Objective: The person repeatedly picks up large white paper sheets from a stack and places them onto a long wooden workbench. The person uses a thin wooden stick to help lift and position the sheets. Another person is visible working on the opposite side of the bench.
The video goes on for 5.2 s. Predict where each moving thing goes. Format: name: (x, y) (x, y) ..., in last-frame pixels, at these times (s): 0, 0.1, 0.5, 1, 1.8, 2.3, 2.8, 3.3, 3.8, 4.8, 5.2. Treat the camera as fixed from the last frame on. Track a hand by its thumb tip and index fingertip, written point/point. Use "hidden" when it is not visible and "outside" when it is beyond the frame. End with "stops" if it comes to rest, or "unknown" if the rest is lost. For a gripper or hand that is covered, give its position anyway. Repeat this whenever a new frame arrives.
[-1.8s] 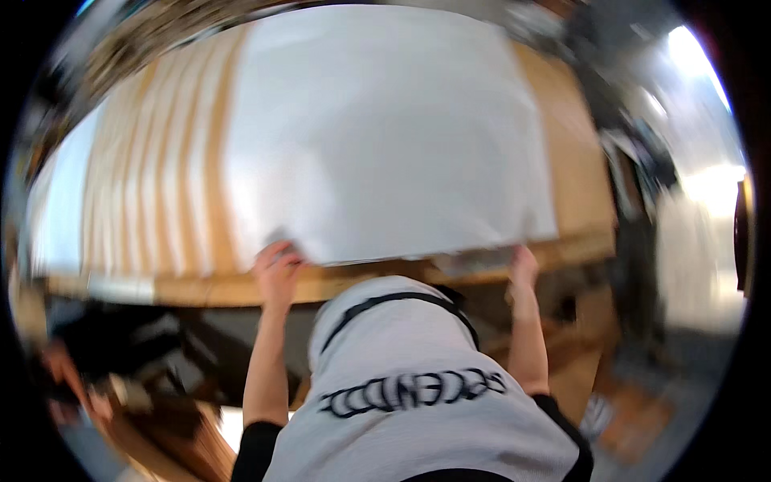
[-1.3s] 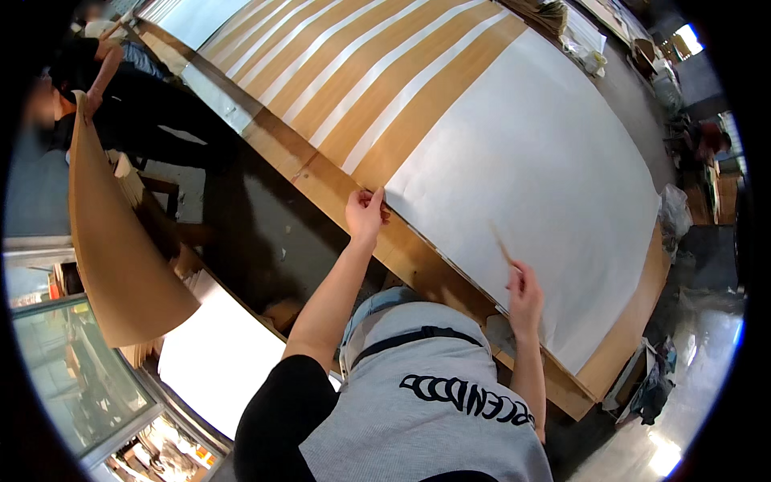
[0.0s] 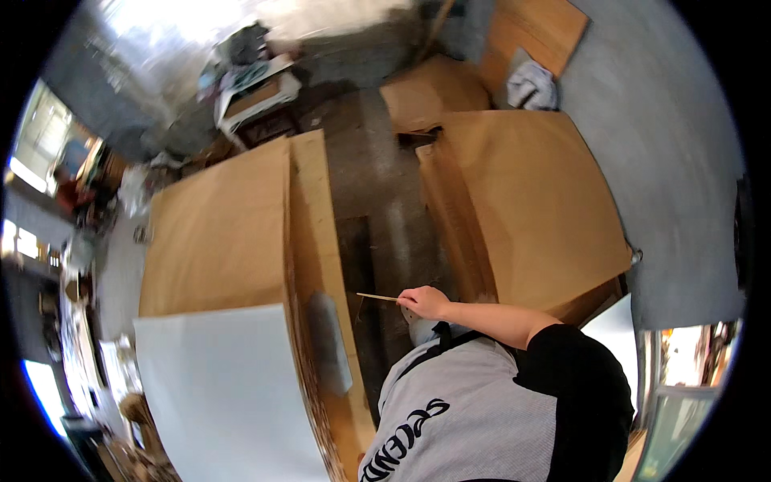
thin wooden stick: (398, 300) (411, 285) (470, 240) (508, 215) (510, 137) (514, 141) (512, 142) (514, 145) (518, 161) (520, 171) (496, 161)
bundle of brown paper sheets: (536, 205) (536, 205) (536, 205) (536, 205) (536, 205) (536, 205) (536, 205) (536, 205) (536, 205) (538, 184) (540, 176)
left hand: (354, 448)/(360, 448) (348, 417)/(352, 418) (333, 311)/(335, 312) (414, 136)/(414, 141) (435, 130)/(434, 138) (448, 133)/(444, 144) (445, 139)/(440, 148) (446, 132)/(443, 143) (437, 138)/(435, 148) (442, 128)/(440, 134) (474, 147)/(475, 148)
right hand: (401, 302)/(401, 303) (415, 287)/(415, 288) (473, 240)/(471, 247) (506, 214)/(506, 215) (509, 138)/(507, 133) (512, 141)/(510, 134) (512, 142)/(509, 134) (511, 143)/(510, 137) (511, 150)/(509, 152) (516, 167)/(517, 164) (499, 161)/(500, 166)

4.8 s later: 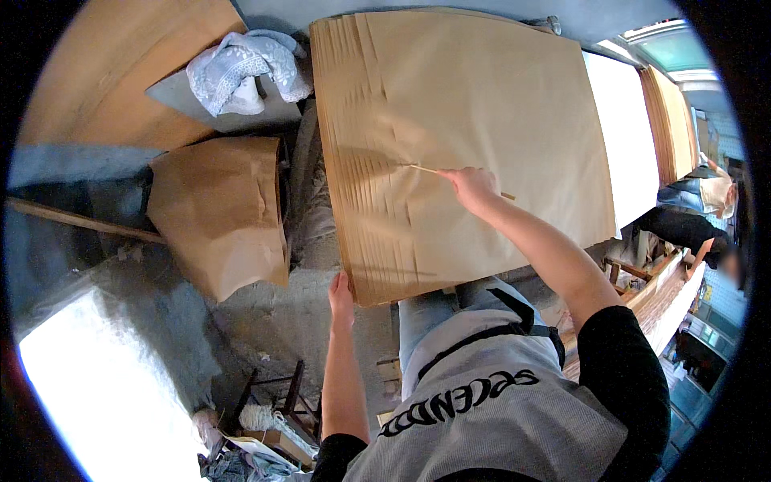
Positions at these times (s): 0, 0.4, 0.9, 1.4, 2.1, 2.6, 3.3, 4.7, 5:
thin wooden stick: (458, 178) (440, 217) (444, 217) (449, 208) (447, 197) (443, 210) (474, 227) (485, 221) (515, 278)
bundle of brown paper sheets: (470, 147) (475, 149) (478, 142) (476, 141) (476, 142) (478, 165) (477, 158) (492, 192) (513, 187)
left hand: (344, 271)/(348, 270) (402, 242)/(397, 235) (417, 232)/(411, 236) (409, 229)/(396, 225) (412, 232)/(401, 235) (388, 234)/(383, 230) (416, 241)/(407, 243) (401, 275)/(398, 263) (467, 278)/(464, 272)
right hand: (448, 182)/(437, 173) (444, 215)/(447, 212) (450, 224)/(451, 217) (457, 219)/(456, 209) (449, 201)/(445, 193) (447, 215)/(429, 205) (472, 229)/(463, 219) (486, 231)/(482, 226) (511, 291)/(507, 289)

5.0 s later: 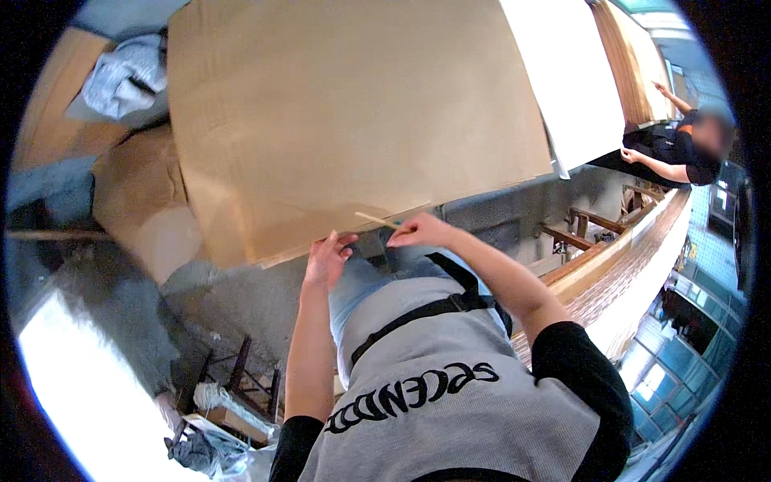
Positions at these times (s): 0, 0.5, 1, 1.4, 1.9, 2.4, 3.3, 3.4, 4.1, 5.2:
thin wooden stick: (401, 228) (489, 196) (480, 184) (473, 174) (463, 177) (471, 178) (486, 219) (500, 222) (634, 307) (671, 294)
bundle of brown paper sheets: (355, 114) (361, 86) (331, 90) (335, 106) (342, 98) (329, 98) (347, 106) (350, 116) (365, 95) (351, 93)
left hand: (329, 232)/(333, 225) (307, 218)/(316, 219) (312, 251)/(319, 250) (291, 217)/(301, 223) (300, 222)/(302, 224) (294, 211)/(303, 215) (319, 224)/(325, 225) (318, 223)/(324, 225) (299, 220)/(307, 230) (295, 221)/(306, 231)
right hand: (394, 244)/(395, 241) (478, 182)/(476, 198) (455, 205)/(457, 198) (458, 173)/(465, 185) (451, 176)/(456, 192) (459, 165)/(462, 178) (467, 231)/(479, 218) (469, 242)/(485, 227) (594, 301)/(624, 291) (645, 313)/(660, 292)

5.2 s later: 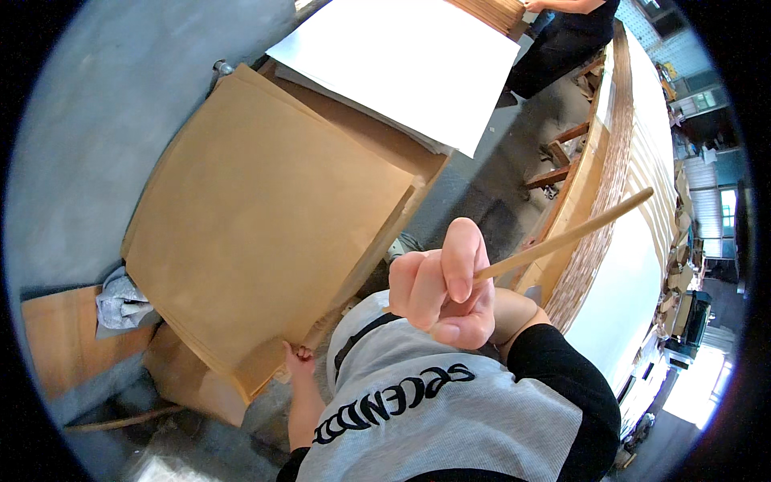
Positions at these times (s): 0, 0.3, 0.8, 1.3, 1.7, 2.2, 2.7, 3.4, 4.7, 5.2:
thin wooden stick: (518, 259) (522, 265) (413, 196) (475, 157) (486, 137) (398, 237) (278, 367) (400, 202) (435, 183) (441, 205)
bundle of brown paper sheets: (259, 229) (258, 230) (260, 228) (272, 230) (268, 218) (246, 241) (183, 300) (361, 267) (243, 351) (224, 352)
large white paper sheet: (404, 63) (404, 63) (404, 63) (397, 71) (402, 68) (377, 79) (273, 241) (261, 243) (284, 228) (287, 237)
left hand: (282, 342)/(294, 344) (280, 342)/(294, 343) (282, 345)/(292, 351) (286, 356)/(297, 359) (300, 358)/(309, 361) (308, 334)/(317, 335) (314, 327)/(323, 325) (319, 340)/(326, 337) (300, 364)/(312, 360) (298, 369)/(308, 364)
right hand: (437, 337)/(460, 287) (443, 344)/(464, 293) (405, 220)/(408, 211) (472, 167)/(476, 161) (479, 139)/(485, 141) (356, 136)/(366, 142) (279, 366)/(275, 358) (379, 188)/(378, 194) (421, 178)/(424, 183) (422, 194)/(423, 196)

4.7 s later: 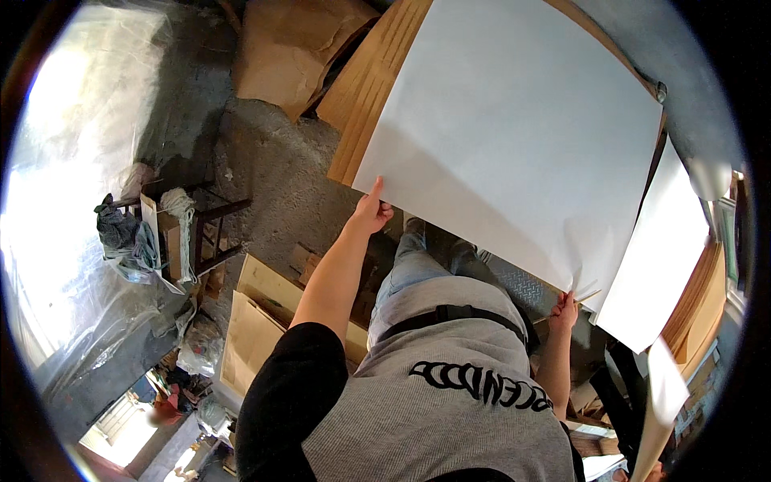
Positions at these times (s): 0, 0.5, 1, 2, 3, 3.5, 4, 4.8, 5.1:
thin wooden stick: (570, 305) (549, 309) (537, 297) (542, 282) outside hidden hidden (384, 380) (383, 383)
bundle of brown paper sheets: (376, 102) (372, 79) (380, 70) (458, 75) outside outside outside (477, 468) (478, 467)
large white paper sheet: (518, 145) (517, 150) (538, 164) (604, 210) hidden outside outside outside outside
left hand: (379, 178)/(384, 191) (373, 177)/(378, 187) (360, 173)/(366, 184) (325, 139)/(330, 147) unknown
right hand: (574, 292)/(569, 294) (559, 291)/(556, 292) (543, 283)/(535, 285) (544, 271)/(530, 277) outside outside (324, 473)/(319, 462) (375, 392)/(375, 385) (375, 396)/(374, 386)

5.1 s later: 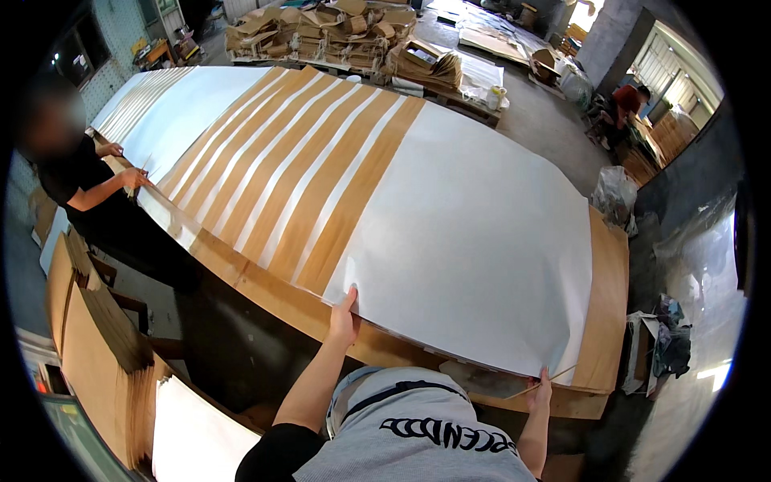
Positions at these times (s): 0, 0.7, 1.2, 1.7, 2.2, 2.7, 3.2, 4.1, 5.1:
thin wooden stick: (540, 384) (548, 382) (543, 384) (544, 384) (539, 384) (552, 387) (536, 386) (546, 416) outside
bundle of brown paper sheets: (361, 195) (354, 206) (356, 208) (352, 208) (364, 204) (377, 199) (375, 189) (409, 179) hidden
large white paper sheet: (470, 237) (465, 249) (463, 249) (465, 254) (477, 266) (493, 273) (496, 263) (511, 271) (511, 271)
left hand: (354, 289)/(356, 283) (331, 296)/(335, 304) (331, 296)/(335, 302) (325, 294)/(328, 303) (372, 322)/(374, 316) (369, 322)/(373, 313) (363, 320)/(368, 312) (379, 312)/(383, 301) (560, 466)/(559, 469)
right hand: (548, 367)/(542, 366) (554, 367)/(548, 364) (553, 366)/(547, 364) (550, 369)/(545, 365) (549, 370)/(542, 367) (564, 378)/(555, 379) (547, 373)/(540, 376) (545, 407)/(544, 406) outside

